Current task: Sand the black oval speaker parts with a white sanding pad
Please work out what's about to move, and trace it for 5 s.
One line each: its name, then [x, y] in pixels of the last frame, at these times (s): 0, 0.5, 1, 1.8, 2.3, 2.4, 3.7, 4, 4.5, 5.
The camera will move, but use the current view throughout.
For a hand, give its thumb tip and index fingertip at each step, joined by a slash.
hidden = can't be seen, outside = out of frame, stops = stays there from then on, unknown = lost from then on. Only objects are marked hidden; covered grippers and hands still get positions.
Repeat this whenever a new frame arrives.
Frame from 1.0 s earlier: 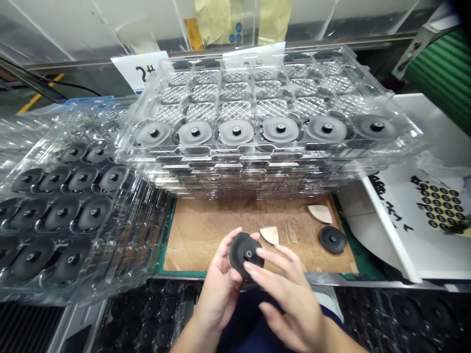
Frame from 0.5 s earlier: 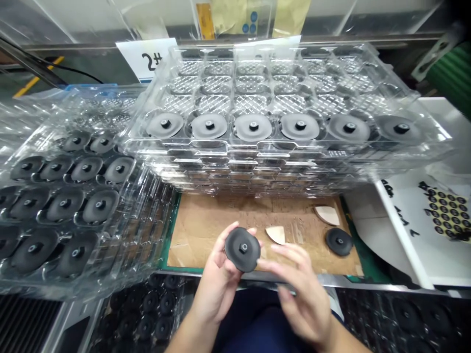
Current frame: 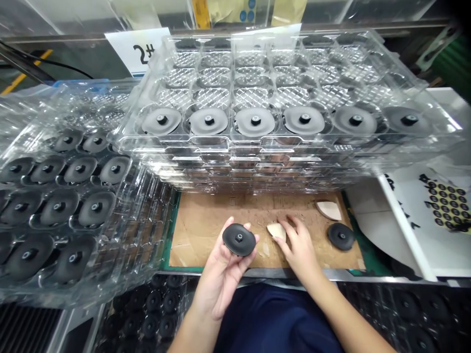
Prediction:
black oval speaker part: [239, 239] [257, 251] [279, 267] [292, 279] [303, 288] [294, 280] [286, 262] [294, 263] [301, 270] [311, 301]
white wedge-shaped sanding pad: [277, 231] [255, 247] [283, 258] [309, 323] [282, 245] [282, 247] [292, 282] [289, 277] [330, 269] hidden
left hand: [227, 242]/[233, 222] [258, 251]/[256, 226] [287, 265]/[274, 231] [312, 283]/[321, 291] [288, 290]/[306, 263] [274, 280]/[294, 252] [290, 279]/[275, 236] [300, 281]/[283, 235] [298, 294]/[285, 236] [307, 294]/[300, 253]
right hand: [277, 236]/[276, 224] [273, 247]/[256, 238] [292, 265]/[270, 258] [328, 322]/[307, 319] [286, 245]/[274, 238] [284, 247]/[274, 245] [296, 278]/[275, 262] [312, 284]/[287, 269] [344, 276]/[318, 263] [325, 276]/[288, 280]

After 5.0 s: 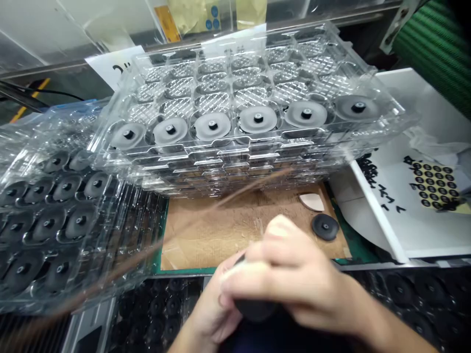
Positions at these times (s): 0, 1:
black oval speaker part: [255, 291] [238, 292]
left hand: [245, 284]/[258, 248] [234, 273]/[256, 263]

